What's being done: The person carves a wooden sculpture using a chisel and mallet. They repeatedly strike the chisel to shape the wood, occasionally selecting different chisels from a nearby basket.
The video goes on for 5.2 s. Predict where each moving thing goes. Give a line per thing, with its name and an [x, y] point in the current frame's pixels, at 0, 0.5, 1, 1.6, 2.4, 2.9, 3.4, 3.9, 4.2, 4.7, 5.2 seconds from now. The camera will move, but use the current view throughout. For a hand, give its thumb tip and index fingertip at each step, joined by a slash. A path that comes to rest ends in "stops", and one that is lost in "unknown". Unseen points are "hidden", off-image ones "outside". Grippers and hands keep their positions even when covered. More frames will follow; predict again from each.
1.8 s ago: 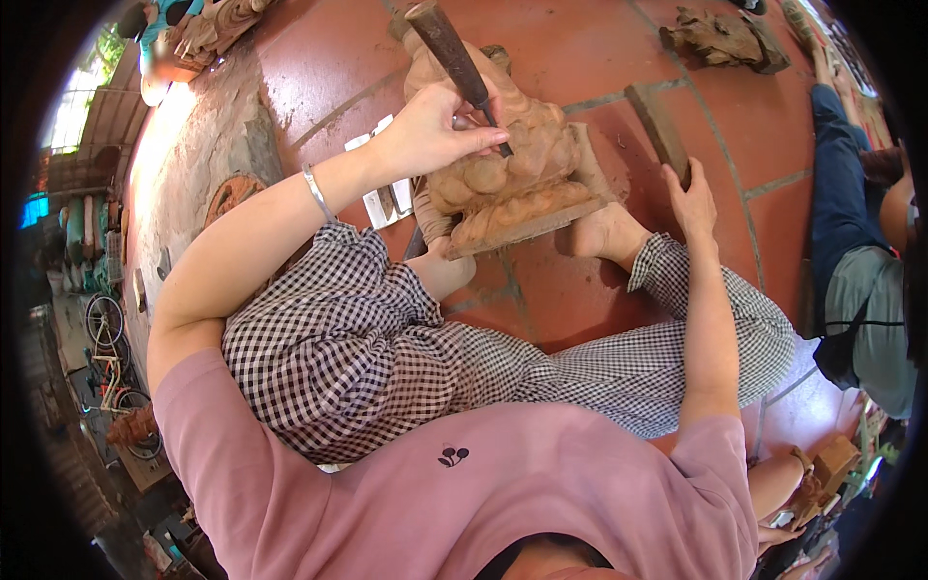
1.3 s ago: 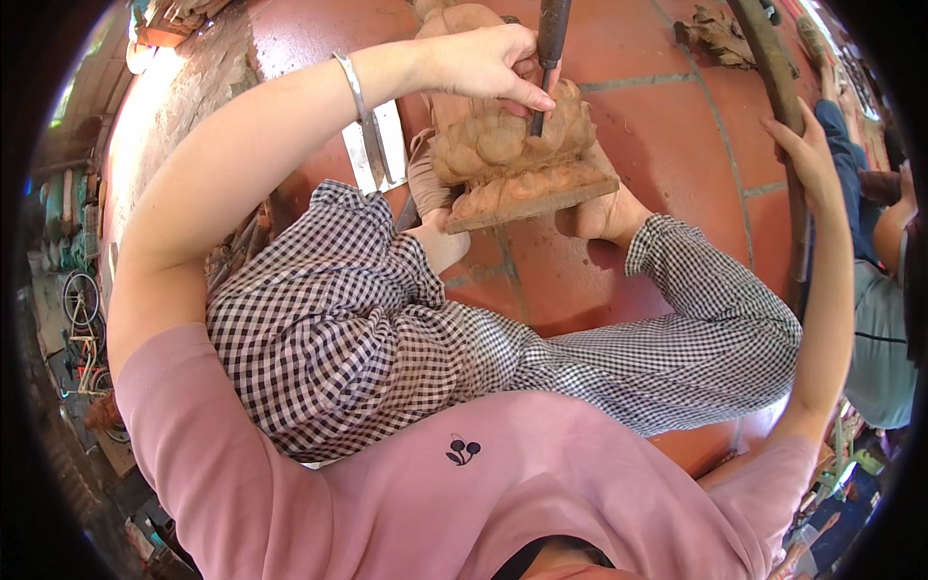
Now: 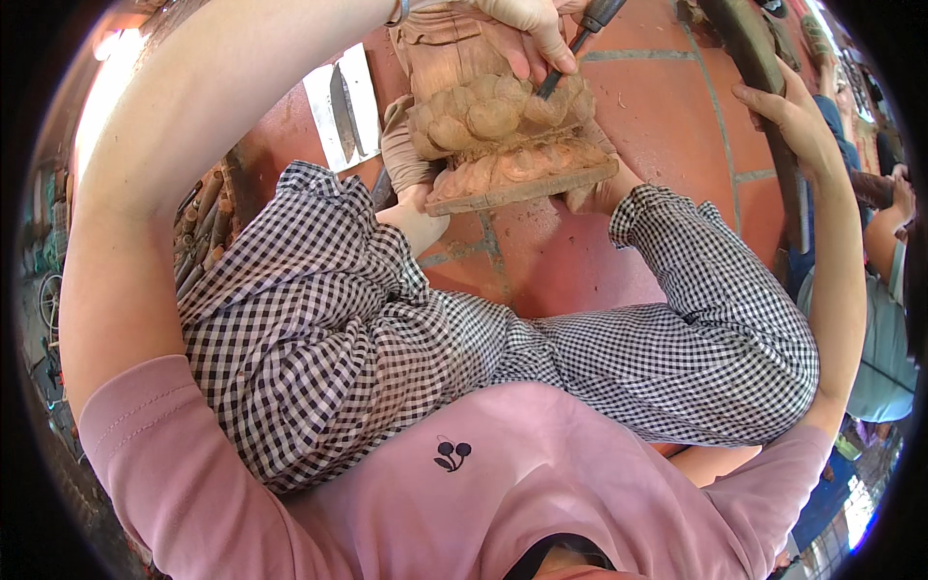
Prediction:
wood-handled chisel: [592, 23] [595, 27] [608, 29] [596, 26] [606, 32] [599, 29] [617, 36] [613, 36] [615, 41] [583, 39] [601, 36]
flat wooden mallet bar: [771, 94] [771, 91] [782, 87] [769, 61] [778, 60] [783, 54] [805, 66] [817, 68] [818, 71] [813, 68] [810, 72]
left hand: [570, 75]/[571, 71] [571, 78]/[567, 74] [576, 81]/[570, 74] [572, 86]/[570, 79] [575, 90]/[573, 72] [574, 91]/[578, 70] [573, 95]/[580, 74] [578, 96]/[579, 71] [576, 98]/[579, 74] [575, 100]/[571, 83] [578, 93]/[579, 74]
right hand: [736, 87]/[739, 60] [739, 86]/[739, 64] [747, 87]/[748, 63] [756, 86]/[759, 51] [759, 74]/[769, 54] [769, 76]/[777, 59] [776, 89]/[784, 65] [783, 85]/[787, 50] [785, 86]/[790, 51] [777, 85]/[784, 61] [774, 89]/[783, 64]

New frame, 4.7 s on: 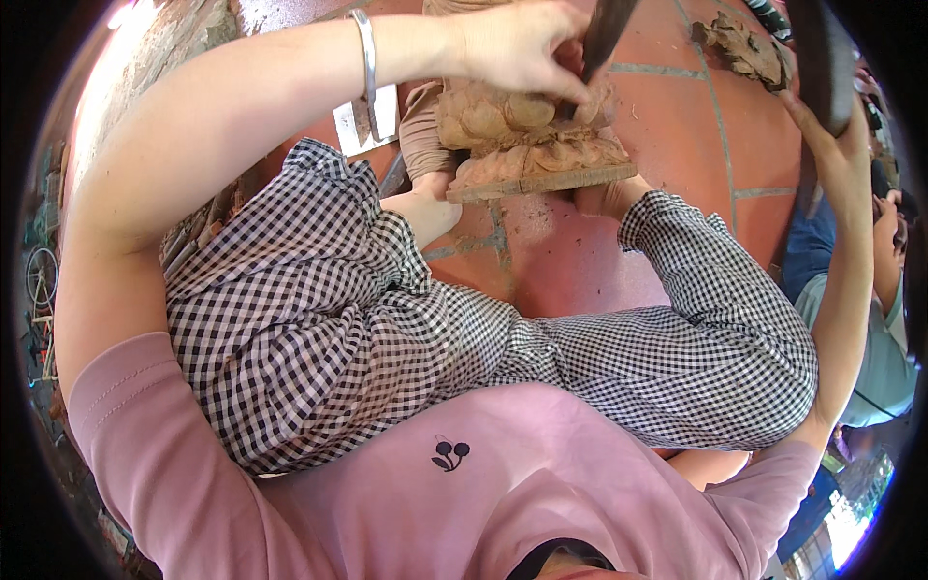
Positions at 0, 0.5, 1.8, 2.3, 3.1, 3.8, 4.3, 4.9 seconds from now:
wood-handled chisel: [602, 36] [619, 35] [619, 47] [608, 42] [630, 48] [627, 45] [605, 41] [618, 59]
flat wooden mallet bar: [826, 80] [823, 85] [819, 81] [845, 99] [803, 76] [826, 79] [830, 85] [780, 74]
left hand: [591, 95]/[588, 79] [594, 89]/[596, 71] [591, 106]/[592, 93] [594, 99]/[592, 83] [592, 101]/[596, 95] [583, 107]/[587, 95] [594, 99]/[594, 88] [582, 113]/[591, 102]
right hand: [791, 95]/[798, 72] [788, 100]/[798, 76] [793, 97]/[809, 58] [809, 101]/[808, 77] [798, 95]/[811, 58] [795, 100]/[804, 63] [796, 98]/[798, 69] [787, 95]/[800, 58]

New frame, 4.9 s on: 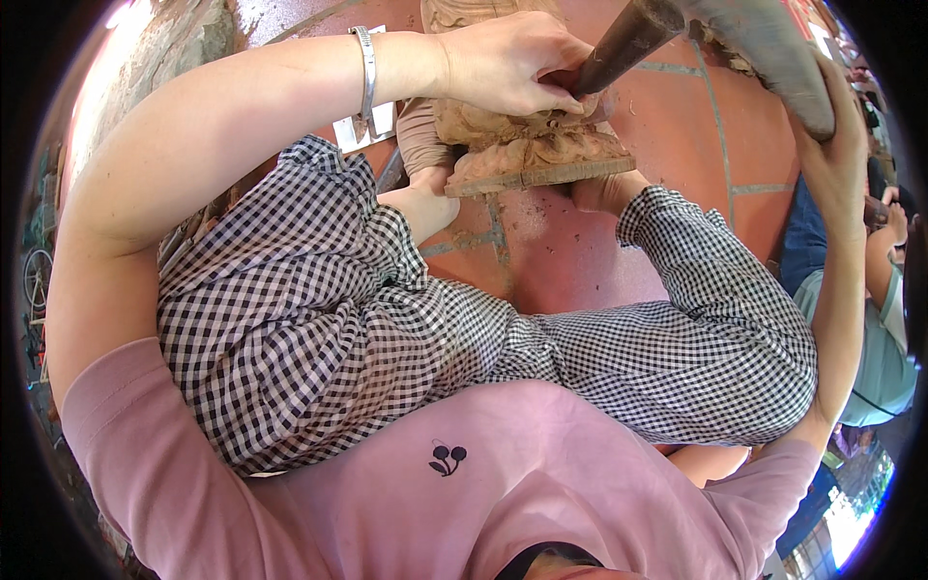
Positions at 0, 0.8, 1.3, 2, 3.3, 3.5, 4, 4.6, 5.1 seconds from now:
wood-handled chisel: [616, 52] [590, 55] [570, 37] [518, 70] [515, 72] [499, 69] [505, 18] [532, 69] outside
flat wooden mallet bar: [786, 70] [754, 52] [778, 58] [723, 58] [722, 32] [716, 57] [759, 48] [730, 54] [761, 78]
left hand: [580, 108]/[589, 96] [565, 105]/[572, 90] [562, 101]/[566, 78] [532, 106]/[538, 98] [525, 110]/[532, 96] [532, 119]/[537, 107] [537, 90]/[532, 79] [537, 108]/[540, 93] [507, 55]/[495, 47]
right hand: [793, 91]/[806, 54] [785, 91]/[799, 42] [763, 90]/[787, 46] [770, 92]/[779, 38] [772, 90]/[787, 50] [766, 98]/[778, 55] [767, 93]/[780, 55] [782, 96]/[794, 49] [754, 99]/[769, 71]

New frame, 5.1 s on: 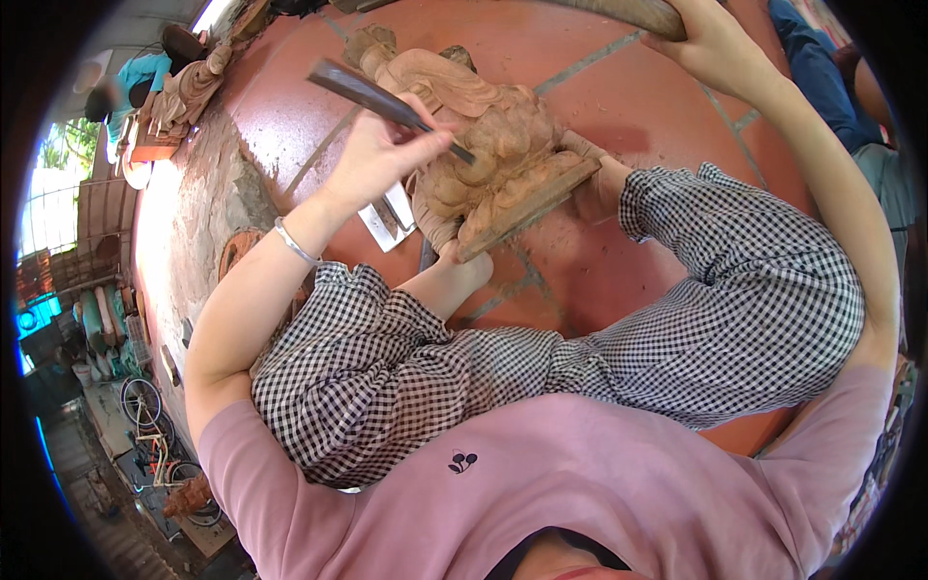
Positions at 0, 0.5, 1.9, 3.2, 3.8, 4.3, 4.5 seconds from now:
wood-handled chisel: [392, 107] [387, 87] [364, 122] [375, 146] [383, 134] [348, 207] [369, 199]
flat wooden mallet bar: [645, 14] [696, 55] [676, 44] [224, 134] [298, 116] [656, 58] [653, 90]
left hand: [444, 137]/[433, 135] [425, 110]/[421, 108] [426, 128]/[421, 120] [445, 143]/[434, 143] [456, 139]/[445, 140] [372, 224]/[375, 230] [400, 227]/[387, 232]
right hand: [653, 39]/[647, 2] [658, 52]/[657, 22] [664, 70]/[654, 30] [482, 190]/[447, 147] [507, 158]/[459, 113] [691, 75]/[658, 47] [694, 124]/[659, 84]

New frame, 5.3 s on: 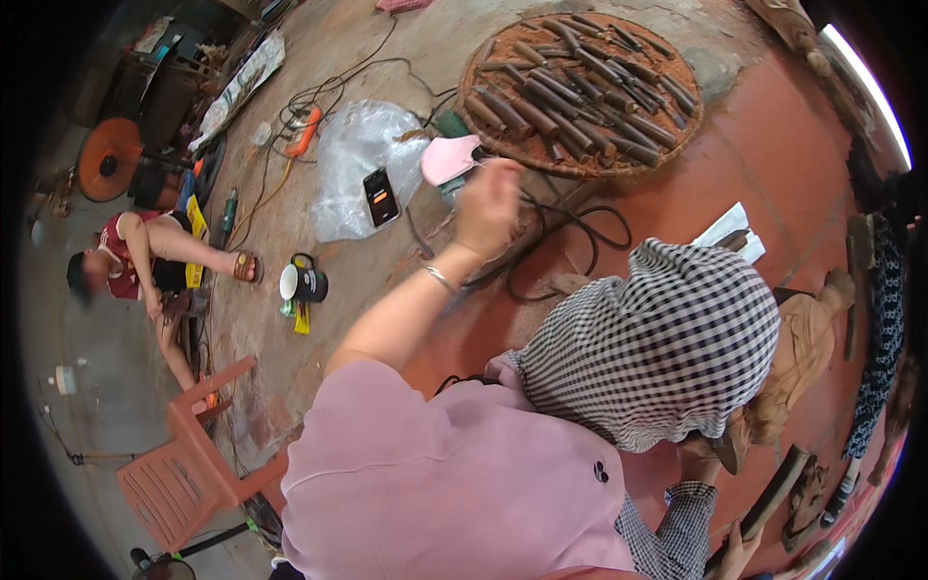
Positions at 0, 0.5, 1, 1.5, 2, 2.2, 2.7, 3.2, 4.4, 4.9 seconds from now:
wood-handled chisel: [729, 242] [729, 242] [729, 242] [729, 242] [729, 242] [729, 242] [713, 244] [825, 274] [805, 414] [799, 420]
flat wooden mallet bar: [766, 505] [767, 505] [766, 506] [765, 505] [759, 507] [751, 523] [742, 513] [754, 503] [801, 530] [804, 507]
left hand: [512, 173]/[515, 169] [384, 237]/[377, 225] [389, 230]/[379, 217] [389, 229]/[373, 217] [399, 172]/[396, 172] [608, 145]/[613, 143] [688, 263]/[682, 252] [803, 321]/[801, 309] [776, 424]/[782, 405] [769, 424]/[779, 407]
right hand: [737, 520]/[746, 518] [739, 520]/[746, 519] [736, 521]/[747, 518] [735, 523]/[750, 516] [732, 525]/[746, 512] [732, 530]/[750, 516] [723, 522]/[743, 507] [734, 511]/[748, 503] [795, 515]/[825, 514] [793, 525]/[824, 516]

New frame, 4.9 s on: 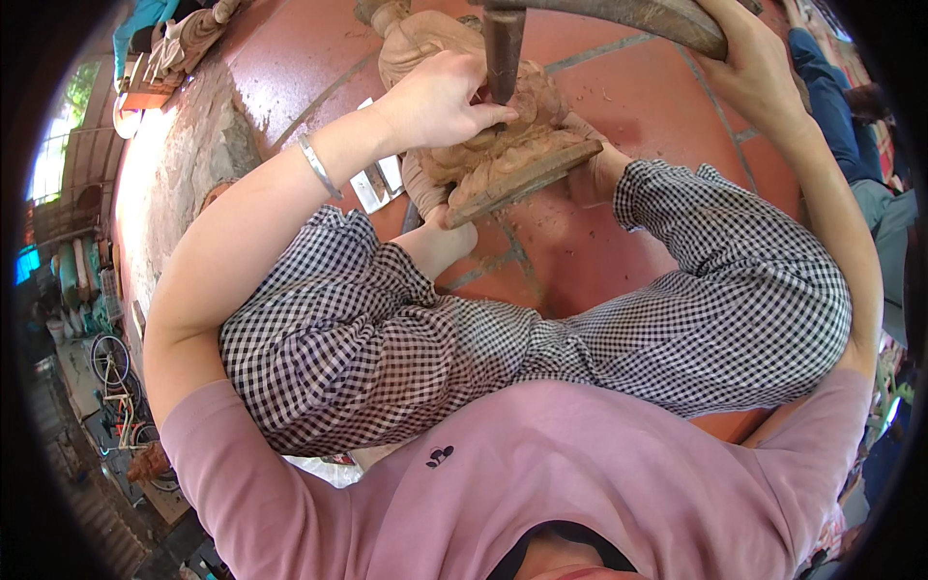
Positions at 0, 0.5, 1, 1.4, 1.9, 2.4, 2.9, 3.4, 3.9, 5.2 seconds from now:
wood-handled chisel: [502, 61] [520, 74] [501, 60] [533, 98] [535, 103] [513, 89] [490, 76] [516, 88] [474, 56] hidden
flat wooden mallet bar: [652, 14] [634, 22] [705, 27] [629, 37] [612, 41] [612, 74] [628, 37] [700, 30] [673, 22] [594, 52]
left hand: [510, 112]/[490, 97] [511, 118]/[494, 101] [507, 114]/[491, 98] [508, 122]/[494, 107] [510, 128]/[512, 103] [515, 132]/[524, 109] [501, 120]/[489, 112] [509, 130]/[502, 112] [502, 100]/[495, 87] [502, 132]/[505, 117]
right hand: [689, 30]/outside [676, 36]/outside [667, 38]/outside [674, 59]/outside [672, 49]/outside [659, 68]/outside [674, 51]/outside [676, 70]/outside [664, 47]/outside [662, 40]/outside

